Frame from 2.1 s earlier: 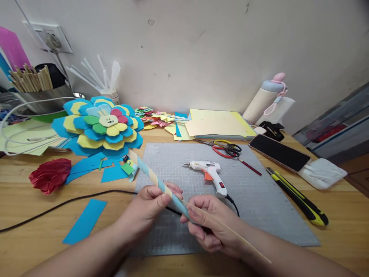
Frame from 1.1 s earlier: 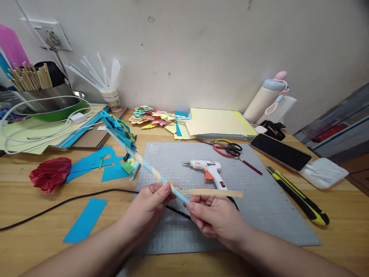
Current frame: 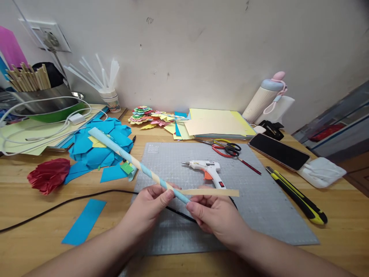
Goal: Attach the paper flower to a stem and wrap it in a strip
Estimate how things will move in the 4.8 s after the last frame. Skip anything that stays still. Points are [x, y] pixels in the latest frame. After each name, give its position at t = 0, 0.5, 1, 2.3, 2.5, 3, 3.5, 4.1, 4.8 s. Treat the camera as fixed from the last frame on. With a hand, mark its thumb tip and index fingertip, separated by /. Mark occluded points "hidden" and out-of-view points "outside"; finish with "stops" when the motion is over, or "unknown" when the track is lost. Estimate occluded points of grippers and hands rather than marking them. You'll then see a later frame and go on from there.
blue and yellow paper flower on a striped stem: [121, 152] [119, 143] [123, 142] [94, 161] [95, 161] [89, 164] [59, 172] [60, 170] [62, 170]
tan paper strip: [208, 192] [207, 204] [205, 216] [196, 172] [193, 168] [190, 164] [178, 165] [185, 163] [184, 161]
white hot glue gun: [209, 169] [209, 169] [209, 169] [206, 168] [212, 158] [222, 156] [234, 170] [211, 180] [211, 179]
left hand: [176, 190]/[180, 193] [179, 196]/[182, 197] [179, 193]/[181, 196] [158, 175]/[162, 178] [153, 172]/[158, 174] [148, 172]/[153, 174] stops
right hand: [185, 203]/[193, 208] [185, 202]/[190, 211] [184, 210]/[191, 211] [206, 172]/[214, 168] [213, 161]/[214, 160] [221, 162]/[222, 165] [254, 184]/[220, 176] [211, 193]/[202, 194] [208, 190]/[212, 201]

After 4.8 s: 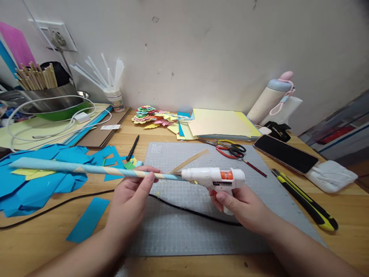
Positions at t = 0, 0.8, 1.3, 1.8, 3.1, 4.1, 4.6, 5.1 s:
blue and yellow paper flower on a striped stem: [69, 168] [70, 167] [71, 167] [74, 166] [98, 164] [111, 136] [104, 149] [106, 152]
tan paper strip: [189, 161] [180, 159] [180, 160] [187, 161] [203, 179] [207, 193] [209, 196] [209, 191]
white hot glue gun: [218, 180] [224, 167] [226, 163] [213, 163] [217, 168] stops
left hand: [154, 172]/[158, 173] [152, 170]/[155, 171] [155, 171]/[157, 172] [155, 171]/[158, 172] [180, 188]/[171, 181] [180, 194]/[182, 202] [179, 190]/[182, 194] [180, 192]/[184, 197]
right hand: [215, 191]/[217, 203] [219, 173]/[218, 189] [219, 168]/[215, 181] [214, 162]/[218, 180] [198, 199]/[189, 198] [190, 207]/[186, 220] [192, 204]/[194, 205] [194, 202]/[193, 208]

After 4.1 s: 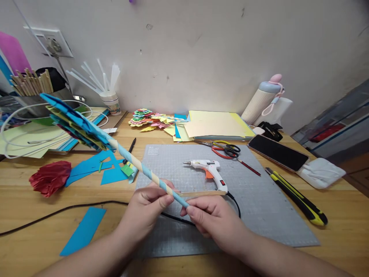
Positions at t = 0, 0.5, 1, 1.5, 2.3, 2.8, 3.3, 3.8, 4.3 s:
blue and yellow paper flower on a striped stem: [107, 140] [100, 153] [101, 156] [80, 159] [72, 167] [79, 157] [75, 165] [106, 151] [110, 146]
tan paper strip: [201, 193] [203, 196] [203, 191] [203, 200] [204, 201] [201, 201] [202, 207] [198, 203] [199, 202]
left hand: [175, 195]/[177, 202] [174, 191]/[177, 195] [174, 193]/[179, 198] [170, 203]/[181, 203] [179, 211]/[181, 204] [180, 208]/[180, 205] [179, 206]/[184, 203] [182, 209]/[182, 208] [186, 208]/[184, 208]
right hand: [184, 207]/[181, 220] [186, 204]/[188, 205] [188, 201]/[188, 208] [189, 207]/[193, 215] [187, 209]/[188, 212] [184, 212]/[187, 209] [185, 207]/[187, 217] [185, 206]/[186, 212] [187, 206]/[187, 209]

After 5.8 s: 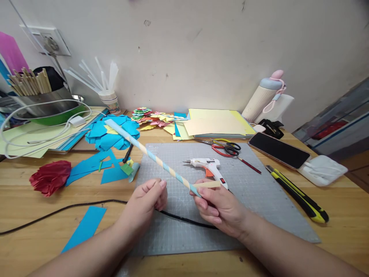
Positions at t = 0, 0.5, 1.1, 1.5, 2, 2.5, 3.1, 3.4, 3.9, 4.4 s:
blue and yellow paper flower on a striped stem: [133, 141] [111, 158] [105, 158] [98, 168] [97, 167] [105, 161] [105, 157] [115, 154] [98, 157] [86, 155]
tan paper strip: [206, 185] [200, 195] [199, 193] [199, 195] [200, 200] [198, 204] [196, 203] [197, 202] [182, 182] [178, 180]
white hot glue gun: [209, 167] [209, 167] [209, 167] [209, 167] [209, 167] [209, 167] [209, 167] [209, 167] [209, 167] [217, 155]
left hand: [167, 180]/[157, 203] [172, 186]/[174, 193] [172, 185]/[170, 189] [180, 196]/[172, 195] [180, 195]/[171, 192] [180, 194]/[170, 192] [182, 198]/[170, 195] [182, 199]/[172, 190] [169, 184]/[161, 182] [166, 181]/[157, 180]
right hand: [196, 189]/[195, 195] [190, 201]/[192, 207] [184, 207]/[184, 203] [184, 209]/[186, 202] [184, 206]/[185, 204] [183, 206]/[183, 208] [182, 209]/[186, 210] [182, 206]/[190, 211] [210, 174]/[208, 174] [211, 170]/[212, 171]

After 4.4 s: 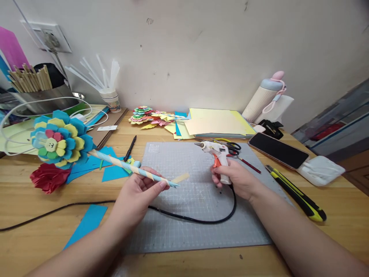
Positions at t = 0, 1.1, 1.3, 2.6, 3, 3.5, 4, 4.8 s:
blue and yellow paper flower on a striped stem: [89, 152] [60, 159] [61, 158] [76, 155] [105, 152] [112, 152] [115, 153] [106, 154]
tan paper strip: [180, 178] [173, 168] [173, 168] [180, 174] [192, 189] [192, 191] [192, 192] [190, 194]
white hot glue gun: [218, 154] [207, 175] [207, 175] [208, 165] stops
left hand: [168, 179]/[159, 178] [161, 172]/[152, 171] [160, 172]/[152, 171] [166, 178]/[158, 177] [179, 190]/[167, 187] [180, 191]/[171, 189] [181, 191]/[169, 188] [182, 190]/[171, 192]
right hand: [212, 169]/[213, 170] [206, 183]/[205, 197] [206, 183]/[210, 199] [214, 162]/[220, 176] [195, 188]/[183, 195] [196, 187]/[187, 193] [195, 189]/[187, 195] [194, 193]/[186, 195]

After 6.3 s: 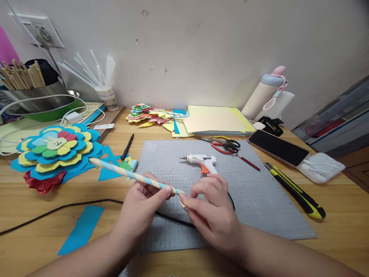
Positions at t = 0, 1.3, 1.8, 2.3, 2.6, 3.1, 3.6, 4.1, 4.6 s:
blue and yellow paper flower on a striped stem: [88, 158] [93, 158] [105, 150] [109, 152] [100, 150] [61, 185] [48, 208] [57, 193] [109, 151]
tan paper strip: [183, 202] [189, 194] [189, 198] [189, 197] [191, 200] [197, 208] [201, 213] [200, 218] [193, 220]
left hand: [174, 187]/[165, 190] [175, 189]/[170, 191] [177, 190]/[169, 190] [176, 188]/[167, 189] [179, 191]/[170, 193] [177, 205]/[174, 203] [178, 211]/[178, 208] [179, 210]/[178, 207] [187, 213]/[183, 218]
right hand: [191, 202]/[181, 203] [191, 193]/[189, 199] [190, 197]/[188, 201] [196, 194]/[191, 191] [188, 207]/[188, 196] [191, 209]/[193, 201] [192, 207]/[195, 209] [196, 209]/[196, 218] [194, 205]/[189, 200]

